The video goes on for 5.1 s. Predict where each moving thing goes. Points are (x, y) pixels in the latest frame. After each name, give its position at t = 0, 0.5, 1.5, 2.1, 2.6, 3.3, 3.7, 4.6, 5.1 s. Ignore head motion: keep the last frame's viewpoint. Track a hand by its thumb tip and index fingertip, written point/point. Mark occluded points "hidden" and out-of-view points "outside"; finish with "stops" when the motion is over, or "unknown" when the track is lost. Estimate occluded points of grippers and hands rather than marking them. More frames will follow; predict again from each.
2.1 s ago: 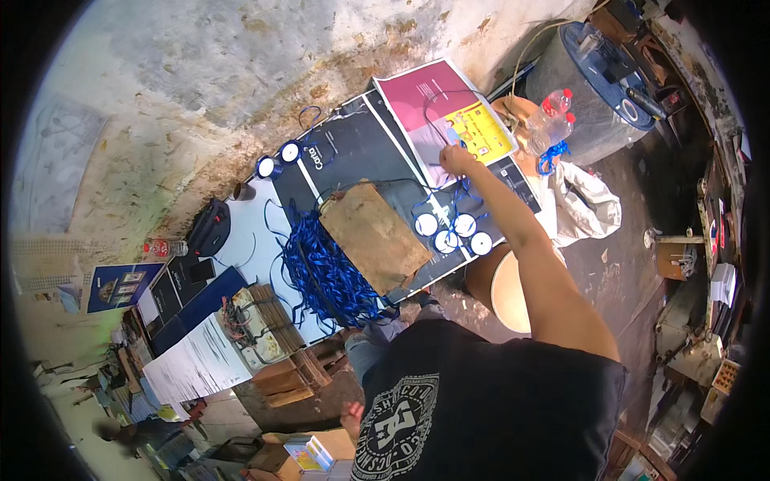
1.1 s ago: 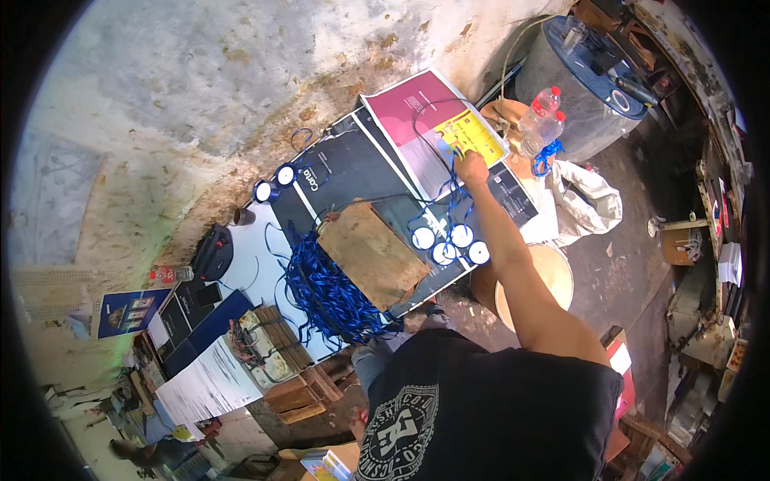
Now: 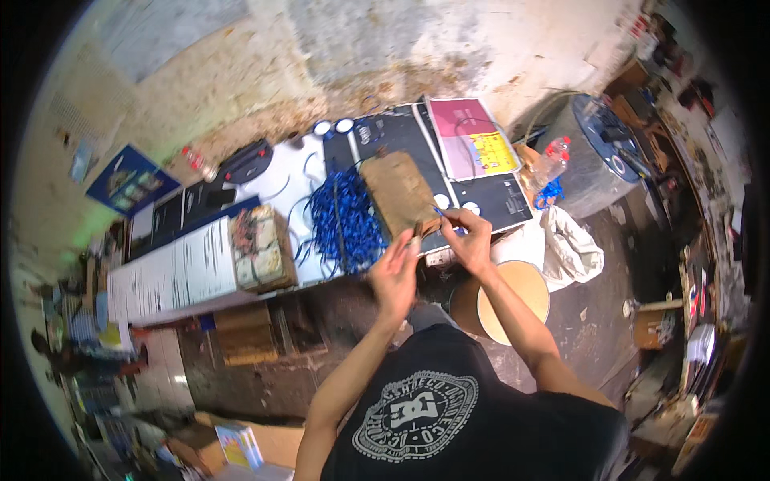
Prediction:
bunch of blue ribbon strands: (440, 215) (393, 252) (376, 236) (374, 195) (389, 185) (385, 195) (374, 201) (398, 198) (364, 128)
left hand: (414, 245)/(409, 232) (394, 249)/(399, 243) (372, 231)/(378, 227) (378, 204)/(383, 199) (393, 196)/(401, 193) (390, 199)/(396, 200) (380, 204)/(387, 206) (394, 186)/(401, 186) (311, 105)/(315, 104)
right hand: (444, 221)/(446, 215) (402, 263)/(398, 252) (384, 243)/(386, 240) (374, 174)/(380, 178) (391, 168)/(389, 168) (602, 129)/(632, 93) (606, 125)/(634, 111) (412, 219)/(417, 205) (414, 139)/(417, 161)

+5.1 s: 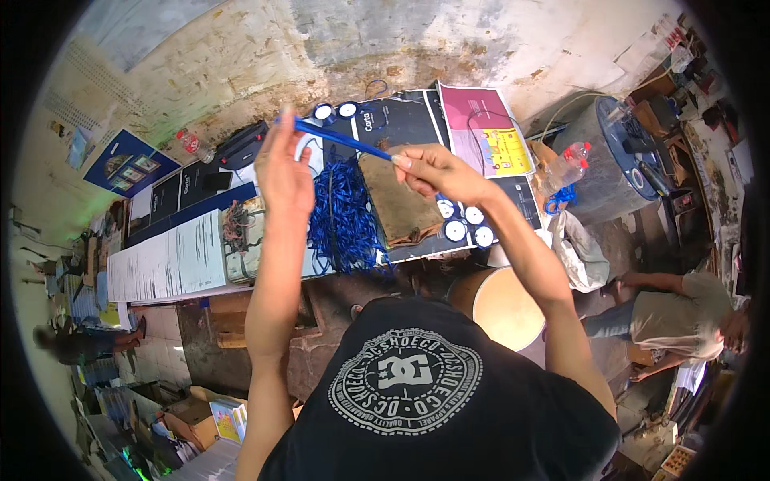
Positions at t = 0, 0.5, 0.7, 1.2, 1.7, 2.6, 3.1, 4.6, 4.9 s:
bunch of blue ribbon strands: (344, 141) (363, 123) (371, 112) (418, 145) (413, 151) (482, 172) (469, 175) (395, 217) (400, 216)
left hand: (283, 114)/(290, 110) (224, 119)/(227, 115) (198, 120)/(202, 117) (407, 134)/(409, 131) (401, 146)/(401, 135) (339, 177)/(331, 182) (217, 196)/(221, 185) (396, 214)/(402, 217) (399, 214)/(406, 217)
right hand: (401, 157)/(405, 181) (470, 146)/(488, 154) (501, 132)/(512, 133) (443, 155)/(427, 109) (428, 157)/(424, 164) (490, 178)/(486, 180) (478, 184)/(474, 183) (410, 222)/(406, 224) (414, 216)/(410, 218)

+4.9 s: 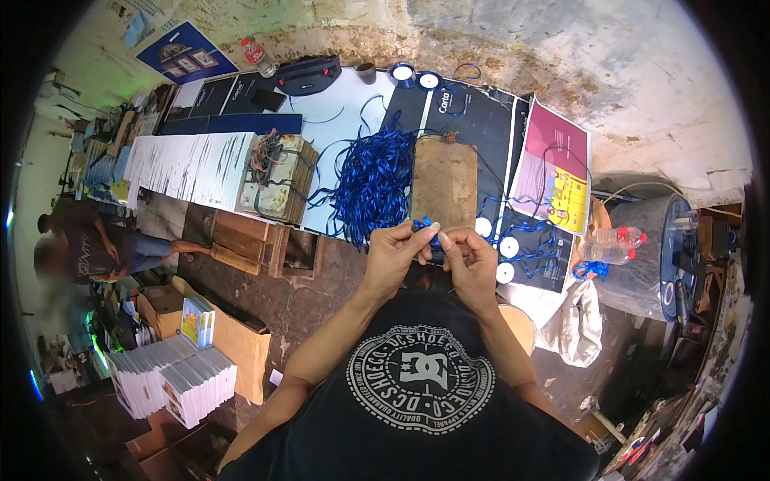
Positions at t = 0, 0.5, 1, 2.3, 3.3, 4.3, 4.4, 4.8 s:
bunch of blue ribbon strands: (431, 233) (428, 230) (423, 226) (433, 226) (378, 200) (440, 282) (443, 275) (452, 211)
left hand: (431, 231)/(436, 237) (427, 231)/(430, 237) (420, 224)/(426, 224) (428, 216)/(430, 228) (289, 158)/(301, 156) (459, 284)/(459, 263) (458, 279)/(457, 262) (444, 209)/(439, 223)
right hand: (445, 240)/(440, 239) (439, 244)/(438, 235) (436, 239)/(433, 230) (439, 233)/(435, 222) (463, 241)/(475, 259) (445, 290)/(464, 295) (448, 284)/(467, 290) (453, 210)/(468, 229)

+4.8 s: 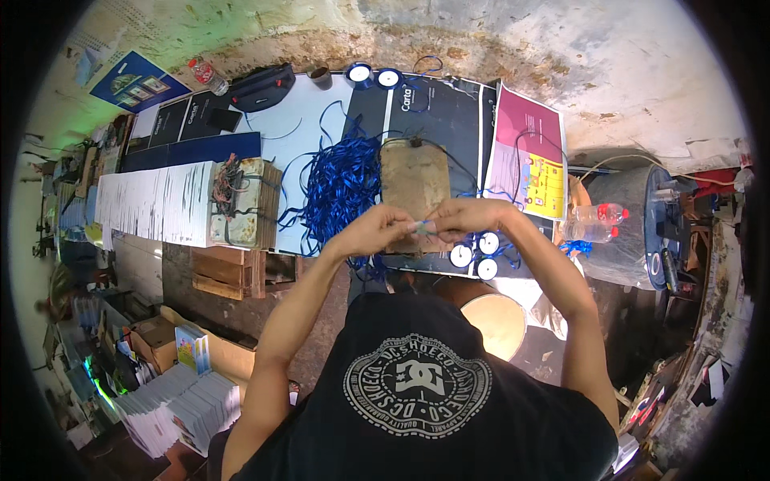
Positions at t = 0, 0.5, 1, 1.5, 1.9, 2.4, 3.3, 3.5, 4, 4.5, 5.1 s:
bunch of blue ribbon strands: (426, 226) (415, 186) (416, 173) (417, 169) (415, 173) (413, 196) (502, 243) (505, 259) (496, 254) (499, 245) (530, 234)
bunch of short blue ribbon strips: hidden hidden hidden hidden hidden hidden (336, 161) (340, 153) (329, 145) hidden hidden
left hand: (417, 226)/(415, 240) (404, 188)/(397, 200) (406, 174)/(397, 187) (407, 169)/(399, 183) (404, 174)/(396, 186) (404, 196)/(394, 207) (334, 156)/(332, 161) (342, 148)/(340, 153) (330, 144)/(324, 134) (254, 138)/(260, 129) (439, 267)/(444, 261)
right hand: (427, 226)/(445, 242) (427, 185)/(443, 195) (428, 171)/(441, 181) (432, 168)/(439, 176) (428, 171)/(435, 180) (428, 195)/(431, 201) (505, 250)/(500, 261) (508, 263)/(502, 273) (496, 260)/(490, 272) (502, 248)/(493, 258) (535, 243)/(517, 249)

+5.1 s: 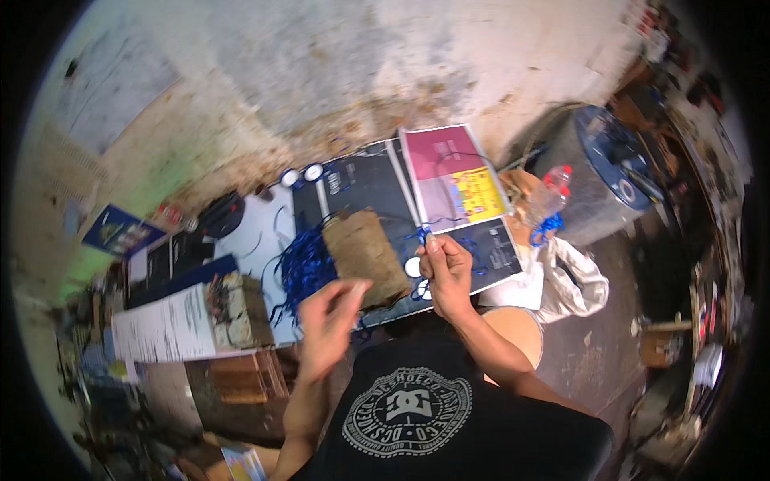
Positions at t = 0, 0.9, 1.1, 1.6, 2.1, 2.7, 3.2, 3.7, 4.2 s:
bunch of blue ribbon strands: (423, 236) (370, 277) (363, 279) (345, 285) (351, 274) (350, 273) (322, 267) (298, 264) (350, 321)
left hand: (350, 293)/(357, 289) (353, 267)/(370, 267) (323, 268)/(347, 252) (330, 275)/(350, 263) (356, 277)/(370, 281) (351, 271)/(368, 270) (275, 243)/(289, 236) (217, 252)/(226, 243) (274, 327)/(264, 314)
right hand: (431, 241)/(421, 254) (375, 285)/(371, 288) (375, 290)/(368, 290) (357, 295)/(351, 294) (364, 283)/(358, 285) (366, 279)/(361, 280) (366, 300)/(379, 308) (388, 279)/(402, 291) (363, 323)/(386, 326)

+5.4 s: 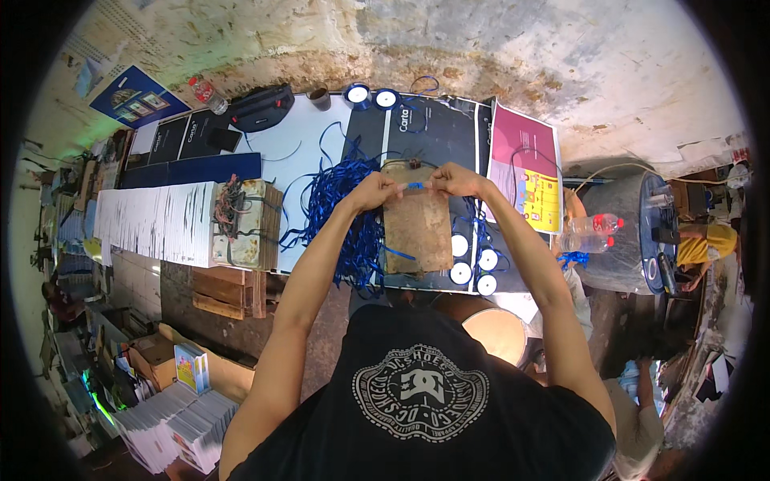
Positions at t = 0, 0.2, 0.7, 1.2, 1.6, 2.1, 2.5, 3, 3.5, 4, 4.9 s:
bunch of blue ribbon strands: (415, 185) (417, 183) (415, 183) (412, 193) (413, 210) (413, 239) (430, 228) (512, 240) (529, 259) (504, 260) (452, 267)
bunch of short blue ribbon strips: hidden hidden hidden hidden hidden hidden (390, 224) (300, 222) (315, 166) (290, 212) hidden
left hand: (405, 187)/(397, 200) (408, 184)/(400, 197) (407, 184)/(400, 196) (405, 195)/(397, 206) (404, 213)/(395, 223) (404, 243)/(396, 253) (381, 225)/(378, 235) (297, 226)/(304, 234) (317, 151)/(317, 160) (232, 150)/(281, 132) (436, 261)/(444, 254)
right hand: (426, 186)/(434, 195) (426, 183)/(433, 193) (426, 182)/(432, 190) (424, 194)/(431, 201) (425, 210)/(431, 217) (426, 242)/(431, 247) (436, 230)/(437, 235) (517, 240)/(510, 248) (528, 261)/(520, 268) (505, 262)/(495, 267) (457, 282)/(451, 279)

